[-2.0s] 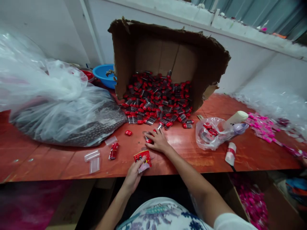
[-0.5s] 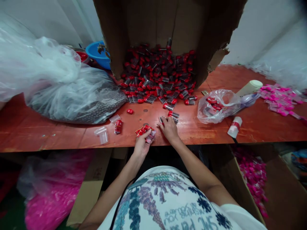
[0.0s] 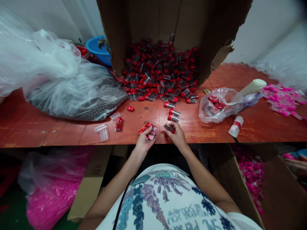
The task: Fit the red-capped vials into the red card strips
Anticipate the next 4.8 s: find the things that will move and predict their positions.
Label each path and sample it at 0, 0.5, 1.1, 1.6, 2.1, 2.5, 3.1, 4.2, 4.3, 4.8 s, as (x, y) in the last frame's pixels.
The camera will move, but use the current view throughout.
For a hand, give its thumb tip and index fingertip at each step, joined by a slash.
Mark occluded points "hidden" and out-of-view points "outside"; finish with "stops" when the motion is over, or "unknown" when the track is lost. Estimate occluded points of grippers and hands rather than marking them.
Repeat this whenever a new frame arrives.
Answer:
stack of red printed card sleeves: (148, 131) (151, 131) (151, 132) (151, 132) (150, 131) (151, 128) (153, 127) (157, 127) stops
left hand: (152, 128)/(150, 127) (155, 129)/(154, 128) (158, 128)/(155, 128) (157, 127)/(155, 128) (159, 128)/(155, 127) (160, 128)/(157, 127) (163, 130)/(161, 127) (167, 132)/(164, 130) (165, 131)/(162, 129) (166, 129)/(162, 127)
right hand: (167, 131)/(168, 126) (165, 132)/(172, 127) (170, 128)/(177, 128) (167, 131)/(172, 131) (168, 131)/(172, 131) (166, 132)/(167, 129) (167, 134)/(165, 126) (169, 134)/(167, 127) stops

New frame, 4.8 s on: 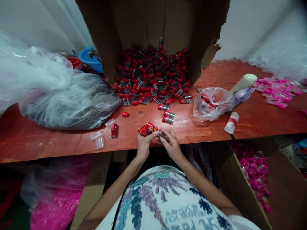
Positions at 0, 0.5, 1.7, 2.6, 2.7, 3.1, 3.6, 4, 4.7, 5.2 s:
stack of red printed card sleeves: (148, 130) (149, 131) (154, 135) (144, 134) (144, 134) (144, 132) (147, 131) stops
red-capped vial: (162, 135) (162, 136) (187, 123) stops
red-capped vial: (168, 121) (168, 121) (168, 121) (167, 123) (166, 124) (161, 135) (161, 137) stops
left hand: (158, 132)/(155, 130) (159, 136)/(157, 133) (161, 136)/(158, 135) (149, 129)/(147, 130) (148, 129)/(147, 130) (151, 129)/(149, 129) (156, 132)/(152, 130) (159, 134)/(156, 132) stops
right hand: (162, 138)/(161, 129) (161, 140)/(161, 128) (173, 134)/(173, 129) (168, 125)/(167, 121) (167, 127)/(165, 123) (163, 135)/(160, 132) (162, 136)/(161, 133) (163, 137)/(162, 132) (164, 137)/(163, 132) (162, 142)/(161, 132)

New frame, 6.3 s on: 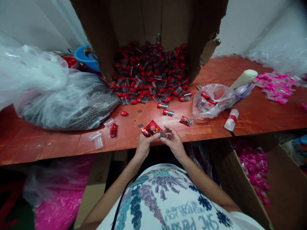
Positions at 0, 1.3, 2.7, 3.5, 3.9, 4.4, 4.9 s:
stack of red printed card sleeves: (151, 129) (150, 133) (142, 131) (143, 131) (144, 131) (146, 129) (150, 130)
red-capped vial: (166, 134) (183, 126) stops
red-capped vial: (168, 112) (168, 112) (160, 131) (162, 133) (160, 134) (160, 135) (163, 137)
left hand: (159, 135)/(157, 131) (157, 134)/(154, 131) (148, 128)/(145, 128) (148, 128)/(146, 127) (151, 128)/(149, 128) (154, 131)/(151, 128) (160, 135)/(156, 130)
right hand: (162, 139)/(165, 127) (162, 134)/(157, 130) (164, 133)/(162, 127) (167, 134)/(164, 128) (165, 135)/(162, 129) (165, 136)/(161, 130) (167, 136)/(164, 132)

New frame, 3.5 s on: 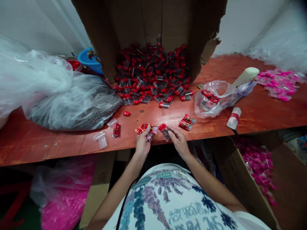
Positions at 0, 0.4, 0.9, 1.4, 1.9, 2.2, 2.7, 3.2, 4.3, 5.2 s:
stack of red printed card sleeves: (146, 130) (147, 130) (149, 128) (152, 129) (151, 130) (157, 132) (155, 132) (145, 129) hidden (142, 130)
red-capped vial: (165, 132) (163, 133) (162, 133) (166, 136) (166, 132) (170, 134) (177, 126) stops
red-capped vial: (164, 105) (164, 105) (164, 105) (164, 105) (164, 105) (164, 105) (164, 105) (164, 105) (159, 121) (157, 131)
left hand: (151, 127)/(148, 126) (154, 127)/(151, 127) (157, 129)/(154, 127) (162, 133)/(159, 129) (161, 132)/(159, 129) (168, 137)/(165, 132) (162, 132)/(160, 131) (151, 128)/(149, 126) unknown
right hand: (169, 132)/(167, 127) (168, 134)/(165, 128) (167, 135)/(164, 129) (170, 134)/(166, 130) (168, 136)/(166, 128) (168, 138)/(166, 129) (172, 133)/(171, 128) (156, 128)/(151, 122) (160, 125)/(157, 122) (157, 135)/(157, 127)

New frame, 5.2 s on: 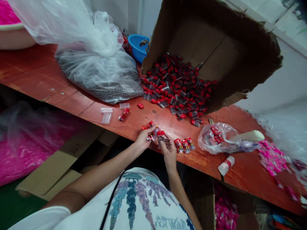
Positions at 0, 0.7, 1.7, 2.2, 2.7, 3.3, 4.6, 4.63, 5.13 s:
stack of red printed card sleeves: (150, 129) (149, 128) (157, 129) (158, 129) (160, 130) (163, 135) (158, 128) (158, 128) (154, 126)
red-capped vial: (163, 137) (161, 137) (166, 141) (165, 141) (166, 142) (168, 142) (179, 144) stops
left hand: (155, 127)/(155, 127) (158, 129)/(156, 129) (165, 135)/(162, 134) (166, 137)/(162, 135) (168, 140)/(165, 137) (168, 143)/(167, 139) (163, 129)/(161, 128) (163, 129)/(161, 128) (160, 127)/(159, 126)
right hand: (163, 141)/(165, 134) (162, 142)/(163, 135) (166, 144)/(167, 137) (167, 144)/(167, 138) (168, 144)/(169, 138) (167, 145)/(170, 136) (167, 130)/(165, 130) (166, 130)/(165, 129) (164, 126)/(161, 127)

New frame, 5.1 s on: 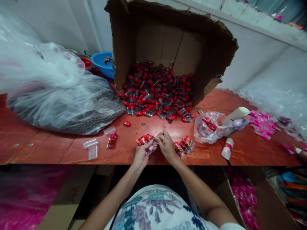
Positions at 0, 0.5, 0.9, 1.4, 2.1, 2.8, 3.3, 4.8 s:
stack of red printed card sleeves: (147, 142) (142, 141) (144, 143) (147, 145) (152, 147) (154, 144) (156, 145) (155, 147)
red-capped vial: (172, 119) (167, 120) (159, 136) (166, 146) (168, 149) (167, 153) (170, 154) (167, 155)
right hand: (157, 138)/(154, 140) (167, 127)/(164, 123) (161, 137)/(156, 135) (168, 147)/(165, 141) (170, 152)/(169, 144) (168, 157)/(166, 148) (170, 158)/(167, 150) (169, 160)/(168, 154)

